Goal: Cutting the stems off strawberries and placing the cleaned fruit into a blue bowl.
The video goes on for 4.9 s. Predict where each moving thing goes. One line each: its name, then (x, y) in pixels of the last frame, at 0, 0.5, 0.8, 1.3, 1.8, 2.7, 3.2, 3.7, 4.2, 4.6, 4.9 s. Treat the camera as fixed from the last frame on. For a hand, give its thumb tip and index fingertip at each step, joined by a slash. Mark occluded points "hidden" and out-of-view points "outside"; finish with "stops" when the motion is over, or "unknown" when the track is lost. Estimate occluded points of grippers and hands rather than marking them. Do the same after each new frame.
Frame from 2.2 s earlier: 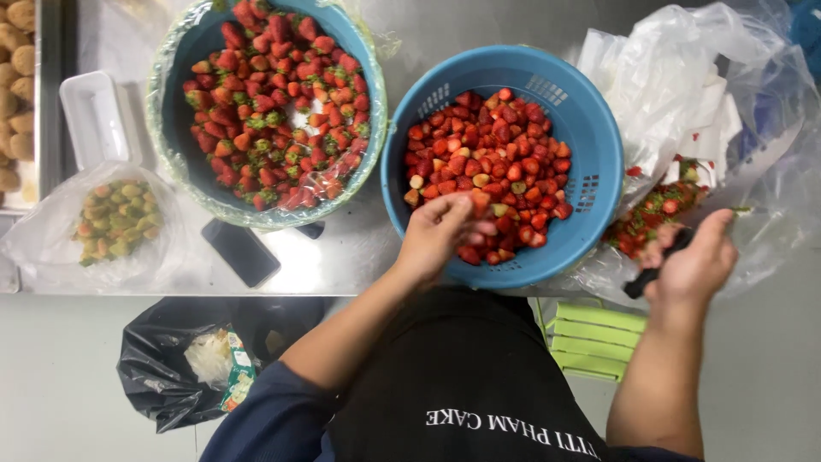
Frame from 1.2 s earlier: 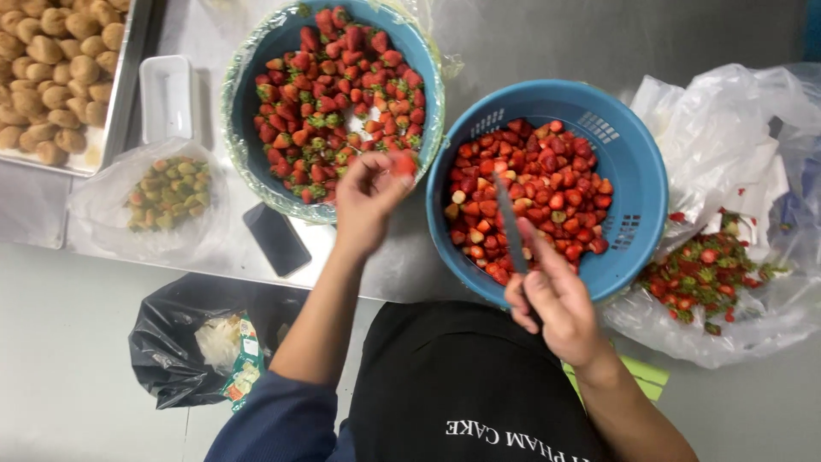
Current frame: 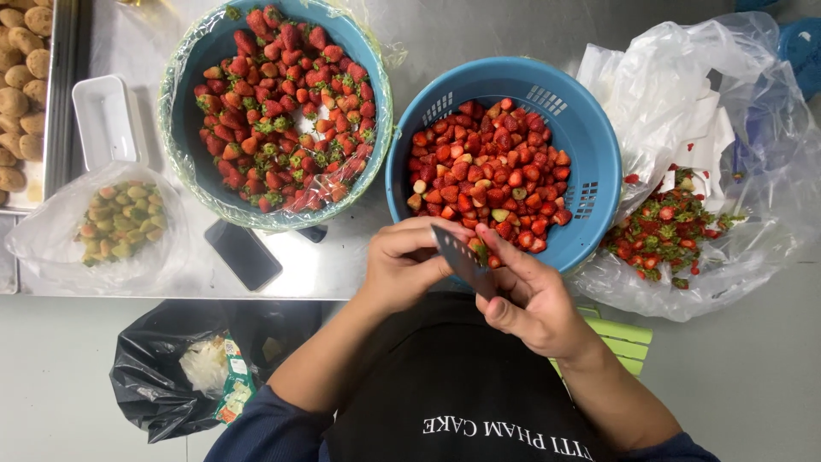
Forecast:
black-handled kitchen knife: (472, 269) (622, 204) (725, 212) (695, 207) (586, 188) (465, 274) (512, 212) (725, 219) (716, 194) (571, 233) (528, 212)
red strawberry: (472, 245) (477, 222) (476, 211) hidden hidden hidden hidden hidden hidden hidden hidden
red strawberry: hidden hidden hidden hidden hidden (463, 246) (468, 247) (473, 238) (479, 237) hidden hidden
left hand: (459, 261)/(457, 242) (461, 219)/(477, 200) (457, 203)/(482, 205) (336, 162)/(350, 140) (310, 155)/(305, 133) (453, 264)/(455, 237) (465, 260)/(465, 233) (461, 249)/(470, 208) (469, 246)/(480, 205) (302, 168)/(304, 159) (306, 184)/(319, 174)
right hand: (491, 310)/(483, 230) (628, 232)/(594, 244) (741, 218)/(706, 219) (714, 208)/(678, 217) (602, 205)/(578, 194) (476, 308)/(478, 233) (514, 262)/(498, 221) (761, 209)/(719, 218) (716, 210)/(703, 200) (574, 265)/(583, 232) (532, 250)/(537, 219)

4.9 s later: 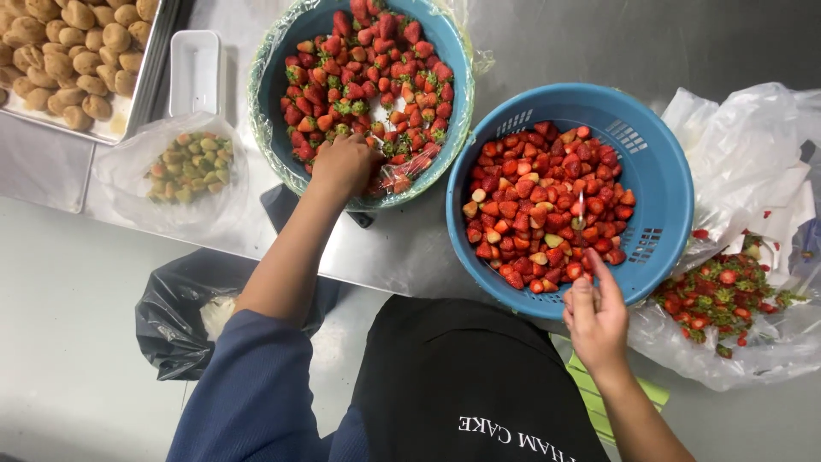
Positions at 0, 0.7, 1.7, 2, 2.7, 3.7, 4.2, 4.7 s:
black-handled kitchen knife: (582, 244) (618, 247) (554, 270) (556, 281) (735, 269) (547, 285) (703, 283) (662, 292)
red strawberry: hidden (421, 131) (555, 251) (561, 260) (555, 259) (560, 269) (555, 260) (554, 267)
left hand: (367, 167)/(380, 160) (421, 147)/(425, 128) (539, 264)/(550, 231) (543, 270)/(556, 250) (544, 266)/(561, 240) (546, 282)/(550, 270) (539, 264)/(553, 230) (543, 273)/(548, 254)
right hand: (578, 282)/(589, 253) (614, 263)/(620, 227) (574, 313)/(582, 243) (570, 321)/(578, 254) (749, 283)/(705, 274) (549, 320)/(575, 269) (716, 312)/(670, 293) (645, 314)/(649, 296)

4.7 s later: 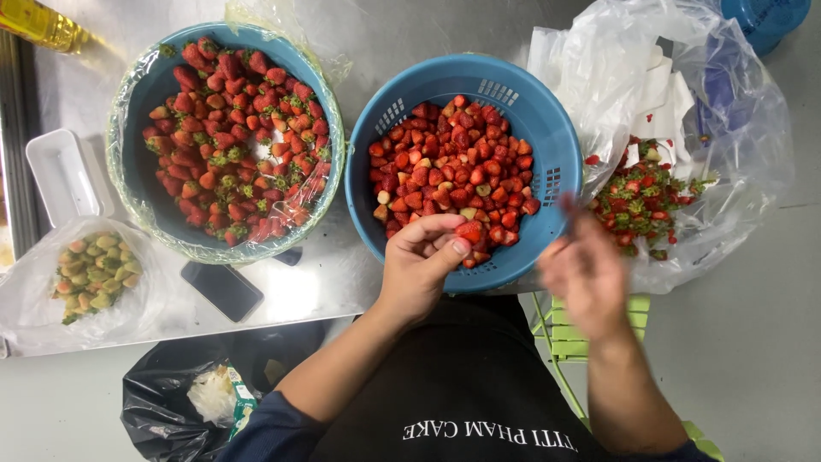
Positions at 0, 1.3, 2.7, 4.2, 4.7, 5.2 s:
black-handled kitchen knife: (572, 221) (579, 220) (628, 200) (531, 167) (498, 175) (422, 238)
red strawberry: (470, 234) (476, 235) (445, 217) hidden hidden hidden
red strawberry: hidden hidden hidden hidden (260, 147) (420, 209)
left hand: (461, 244)/(460, 224) (468, 250)/(473, 216) (444, 232)/(442, 216) (280, 172)/(292, 156) (269, 160)/(255, 146) (407, 228)/(409, 195)
right hand: (564, 248)/(564, 229) (572, 243)/(580, 196) (636, 226)/(597, 218) (538, 194)/(535, 173) (509, 210)/(502, 182) (449, 267)/(438, 201)

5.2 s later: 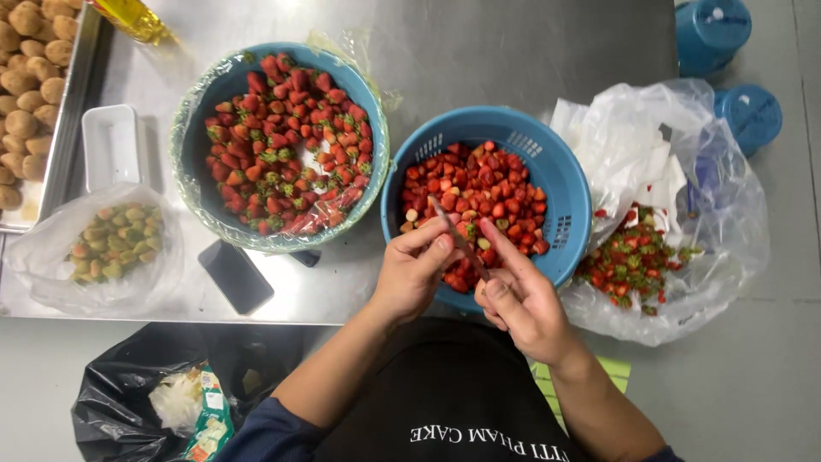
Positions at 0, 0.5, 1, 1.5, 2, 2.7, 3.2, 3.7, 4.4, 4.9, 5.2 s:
black-handled kitchen knife: (471, 254) (471, 269) (482, 261) (664, 241) (615, 227) (547, 226) (531, 240) (488, 273) (470, 286) (478, 284) (475, 290)
red strawberry: (463, 232) (472, 253) (478, 270) (477, 249) hidden hidden hidden hidden hidden hidden hidden
red strawberry: hidden hidden hidden hidden hidden hidden hidden (452, 245) (467, 261) (473, 262) (471, 266)
left hand: (449, 247)/(454, 219) (462, 262)/(465, 242) (478, 275)/(476, 258) (461, 244)/(481, 232) (457, 234)/(455, 212) (282, 159)/(283, 129) (292, 157)/(280, 139) (447, 257)/(444, 231) (467, 283)/(459, 258) (466, 285)/(461, 263) (462, 286)/(461, 265)
right hand: (494, 281)/(487, 225) (491, 302)/(489, 244) (496, 301)/(495, 250) (680, 251)/(637, 259) (597, 240)/(600, 230) (533, 243)/(529, 244) (522, 259)/(514, 268) (510, 292)/(488, 240) (490, 308)/(484, 256) (498, 305)/(485, 260) (492, 312)/(484, 262)

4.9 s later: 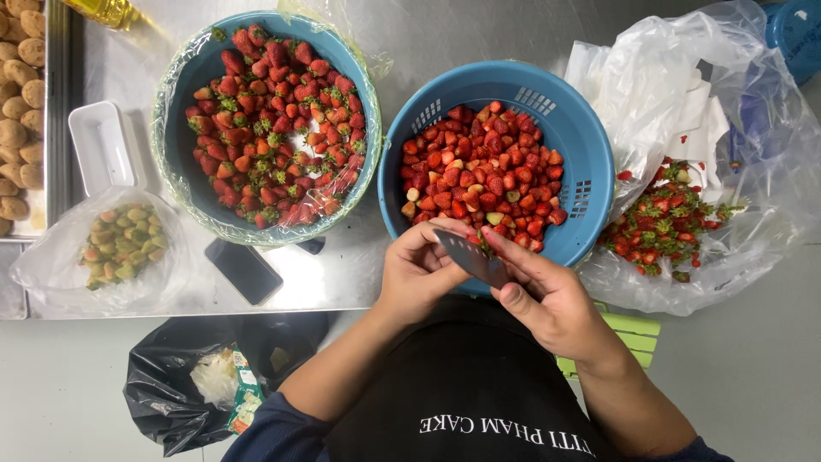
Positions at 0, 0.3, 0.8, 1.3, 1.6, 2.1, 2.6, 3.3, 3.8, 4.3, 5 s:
black-handled kitchen knife: (481, 263) (478, 271) (476, 278) (666, 201) (699, 205) (538, 246) (497, 271) (483, 289) (603, 228) (685, 210) (503, 262)
red strawberry: (473, 240) (473, 244) (475, 249) (487, 240) (491, 236) (490, 240) (483, 238) (481, 257) (482, 257) (484, 248) (482, 250)
left hand: (467, 266)/(460, 242) (464, 267)/(461, 244) (466, 272)/(468, 244) (475, 251)/(485, 216) (481, 248)/(485, 216) (469, 245)/(480, 222) (470, 245)/(480, 221) (471, 272)/(472, 246) (474, 265)/(484, 234) (470, 249)/(493, 218) (474, 255)/(483, 231)
right hand: (503, 288)/(489, 235) (496, 295)/(488, 237) (489, 307)/(488, 246) (692, 221)/(641, 238) (715, 205)/(712, 186) (555, 273)/(526, 232) (519, 293)/(520, 233) (493, 311)/(498, 253) (618, 242)/(596, 213) (693, 214)/(663, 225) (517, 288)/(510, 238)

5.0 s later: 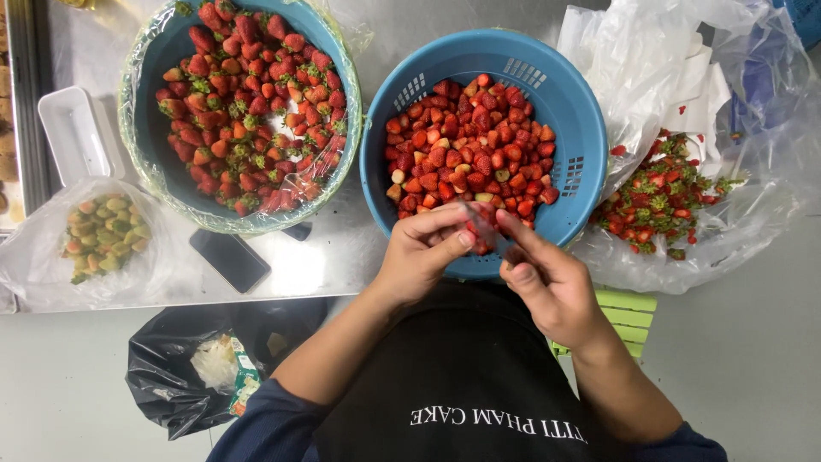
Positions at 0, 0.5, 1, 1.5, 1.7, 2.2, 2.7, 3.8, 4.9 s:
black-handled kitchen knife: (498, 244) (477, 258) (482, 239) (702, 202) (716, 193) (731, 262) (523, 160) (483, 223) (480, 228)
red strawberry: (476, 231) (479, 225) (493, 221) hidden hidden hidden hidden hidden hidden
red strawberry: hidden hidden hidden hidden hidden hidden hidden (458, 224) (472, 237)
left hand: (468, 237)/(477, 211) (468, 240)/(479, 208) (489, 240)/(495, 205) (484, 198)/(475, 142) (426, 172)/(423, 137) (293, 128)/(294, 109) (324, 116)/(309, 101) (451, 237)/(450, 210) (471, 249)/(465, 234)
right hand: (513, 271)/(505, 218) (481, 281)/(492, 220) (488, 263)/(512, 214) (736, 215)/(670, 197) (735, 187)/(712, 193) (740, 165)/(723, 186) (533, 189)/(545, 152) (510, 256)/(476, 209) (495, 273)/(482, 221)

